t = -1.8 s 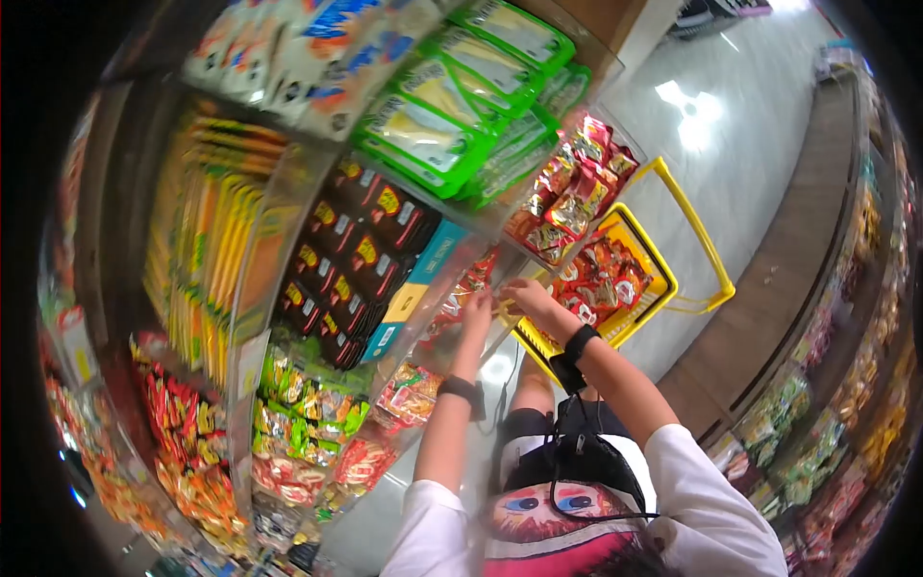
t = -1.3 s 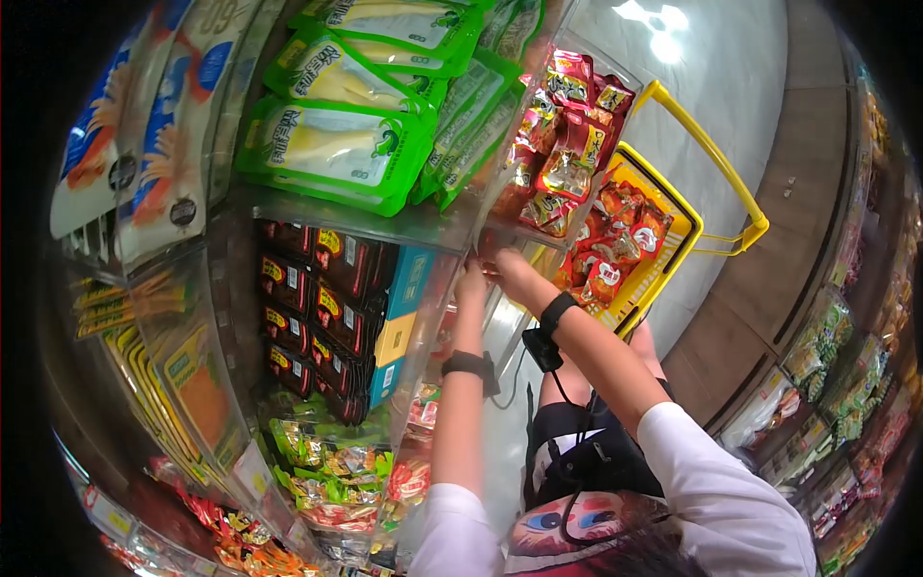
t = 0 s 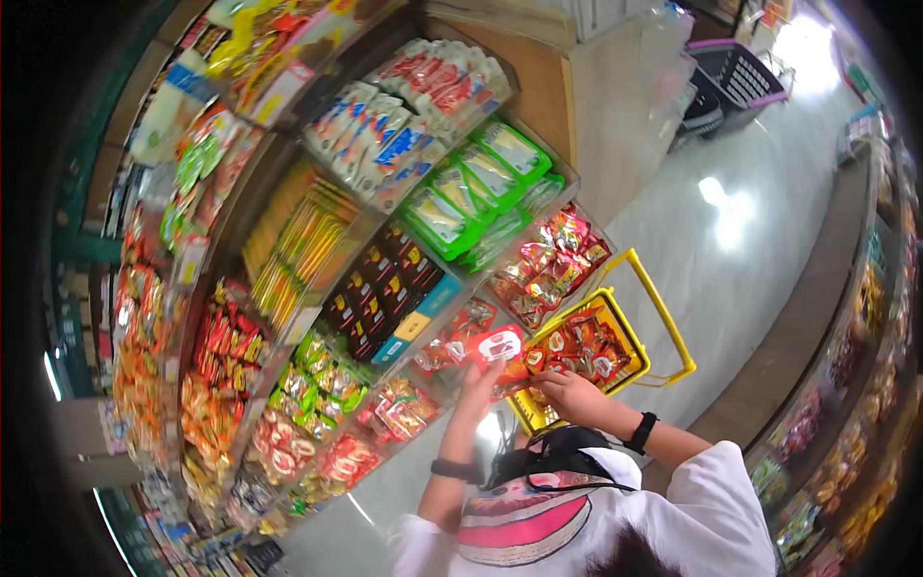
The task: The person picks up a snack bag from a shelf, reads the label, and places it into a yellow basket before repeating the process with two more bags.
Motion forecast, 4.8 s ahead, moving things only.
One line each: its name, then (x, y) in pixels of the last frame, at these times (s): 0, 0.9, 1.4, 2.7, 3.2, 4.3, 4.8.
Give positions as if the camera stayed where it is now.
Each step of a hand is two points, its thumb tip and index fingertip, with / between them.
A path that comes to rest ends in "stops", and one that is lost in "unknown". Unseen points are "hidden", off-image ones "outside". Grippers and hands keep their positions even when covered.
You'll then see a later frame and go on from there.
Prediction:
red snack bag with white label: (499, 358) (494, 504) (425, 576) outside outside outside outside
left hand: (501, 363)/(501, 351) (499, 524)/(481, 500) outside outside outside outside outside
right hand: (548, 397)/(537, 387) (536, 498)/(523, 486) (462, 572)/(456, 567) outside outside outside outside

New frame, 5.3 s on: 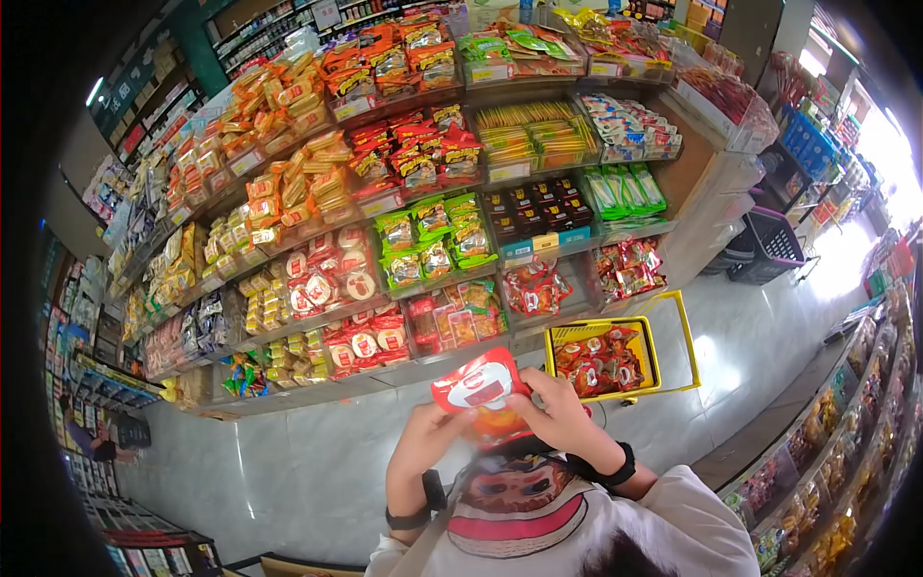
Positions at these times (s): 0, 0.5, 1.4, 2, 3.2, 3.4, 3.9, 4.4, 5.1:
red snack bag with white label: (486, 397) (509, 380) (613, 319) (673, 338) (689, 317) (693, 318) (698, 327) (703, 335) (706, 332)
left hand: (476, 415)/(482, 402) (518, 409)/(517, 384) (607, 333)/(597, 304) (640, 319)/(652, 329) (670, 312)/(658, 298) (674, 315)/(664, 298) (683, 324)/(671, 305) (698, 329)/(688, 327) (697, 315)/(690, 317)
right hand: (507, 399)/(512, 385) (536, 382)/(546, 376) (645, 358)/(636, 313) (695, 324)/(692, 313) (709, 323)/(700, 318) (716, 324)/(705, 317) (715, 325)/(704, 326) (719, 332)/(709, 335) (723, 327)/(713, 328)

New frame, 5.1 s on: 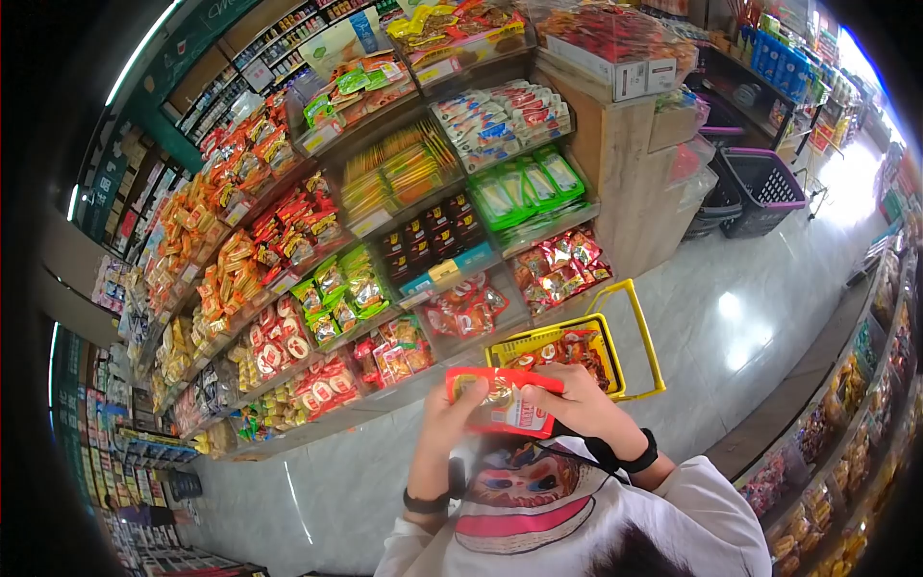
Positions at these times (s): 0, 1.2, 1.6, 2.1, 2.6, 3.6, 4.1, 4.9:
red snack bag with white label: (503, 401) (495, 393) (502, 379) (497, 371) (499, 378) (499, 368) (498, 374) (551, 358)
left hand: (482, 382)/(489, 378) (490, 385)/(484, 379) (504, 401)/(501, 380) (495, 391)/(495, 373) (496, 397)/(497, 380) (488, 397)/(482, 375) (496, 406)/(489, 386) (523, 393)/(521, 375)
right hand: (525, 395)/(527, 390) (514, 390)/(520, 378) (523, 372)/(528, 363) (528, 377)/(521, 357) (531, 376)/(524, 361) (532, 384)/(524, 377) (534, 387)/(529, 379) (579, 365)/(572, 361)

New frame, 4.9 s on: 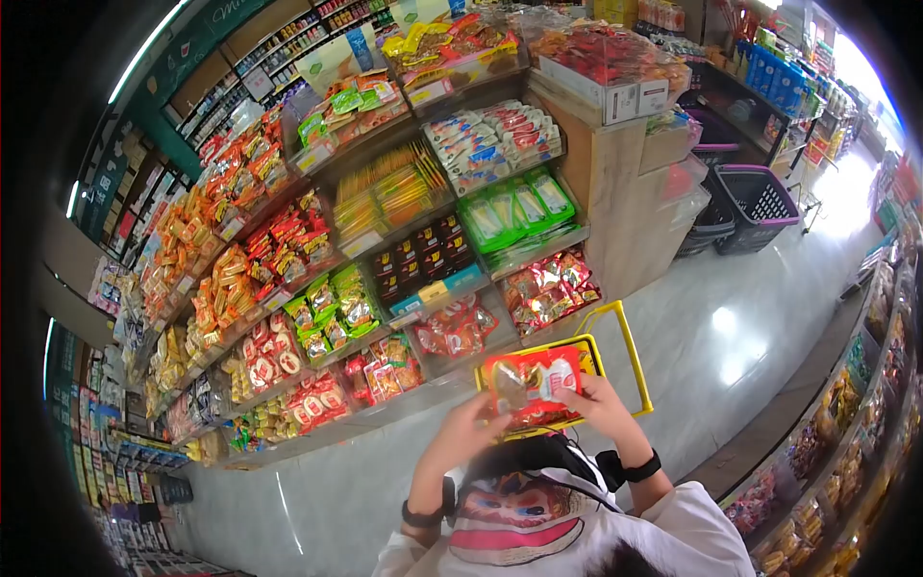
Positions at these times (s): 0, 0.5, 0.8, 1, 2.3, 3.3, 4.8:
red snack bag with white label: (532, 385) (568, 389) (553, 394) (550, 396) hidden hidden hidden
left hand: (504, 419)/(503, 401) (463, 411)/(459, 397) (450, 415)/(445, 401) (450, 419)/(444, 407) (443, 331)/(446, 330) (443, 336)/(447, 337) (406, 418)/(406, 409)
right hand: (559, 393)/(553, 388) (585, 375)/(584, 379) (565, 382)/(561, 383) (565, 382)/(561, 383) (472, 337)/(472, 332) (464, 332)/(462, 331) (432, 403)/(422, 398)

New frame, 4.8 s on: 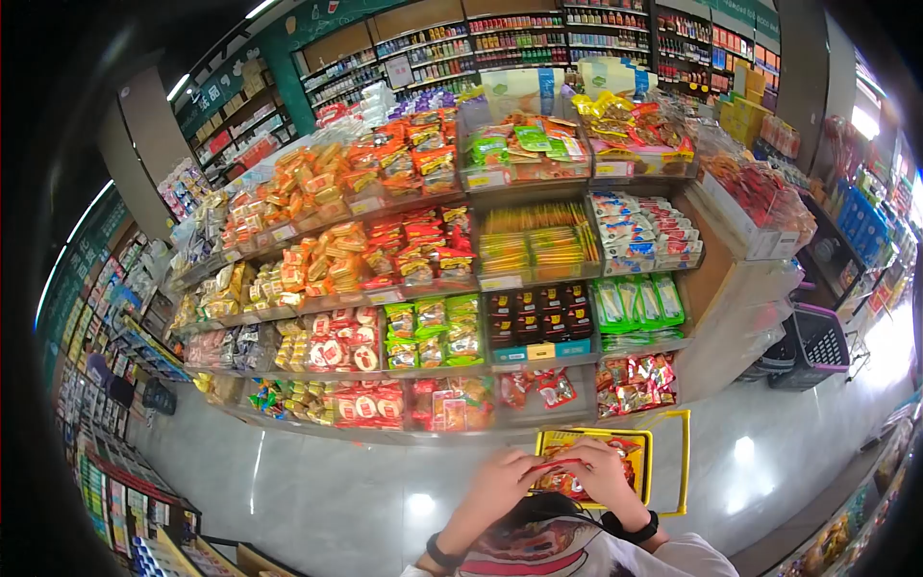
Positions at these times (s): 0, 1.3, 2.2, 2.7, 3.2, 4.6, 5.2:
red snack bag with white label: (555, 470) (382, 539) (439, 529) (533, 497) (583, 485) (601, 471) (582, 469)
left hand: (536, 472)/(539, 464) (369, 529)/(368, 526) (427, 528)/(428, 524) (519, 502)/(515, 497) (573, 491)/(568, 483) (581, 472)/(573, 459) (576, 488)/(577, 479)
right hand: (565, 464)/(560, 458) (385, 538)/(391, 529) (444, 533)/(443, 524) (541, 499)/(537, 489) (600, 479)/(595, 474) (615, 478)/(611, 472) (589, 480)/(585, 473)

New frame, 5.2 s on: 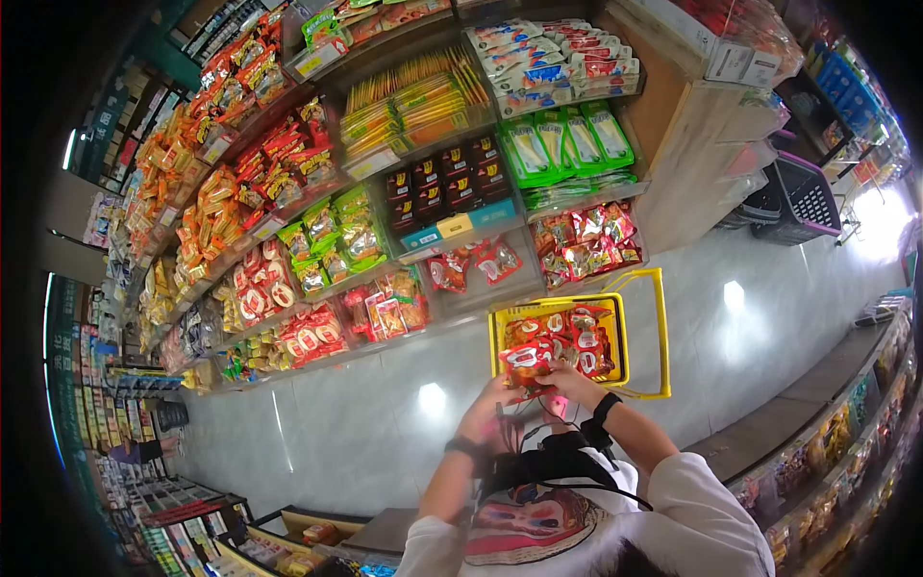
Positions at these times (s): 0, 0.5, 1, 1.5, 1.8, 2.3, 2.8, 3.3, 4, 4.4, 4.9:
red snack bag with white label: (529, 364) (557, 361) (545, 354) (519, 319) hidden hidden hidden hidden hidden hidden hidden
red snack bag with white label: (498, 261) (498, 261) (498, 261) (498, 261) (499, 266) (502, 273) (505, 281) (505, 270) (560, 377) (552, 377) (552, 347)
left hand: (525, 388)/(528, 374) (513, 405)/(516, 399) (488, 383)/(497, 381) (475, 314)/(481, 316) (477, 284)/(479, 283) (477, 276)/(477, 283) (496, 282)/(490, 285) (498, 275)/(498, 276) (537, 368)/(539, 367) (542, 377)/(536, 369) (518, 387)/(514, 382)
right hand: (536, 378)/(533, 368) (572, 378)/(573, 378) (566, 361)/(568, 364) (522, 321)/(524, 325) (496, 282)/(495, 282) (497, 279)/(496, 280) (488, 285)/(490, 283) (528, 322)/(526, 320) (559, 361)/(553, 362) (555, 363)/(554, 358) (570, 373)/(570, 368)

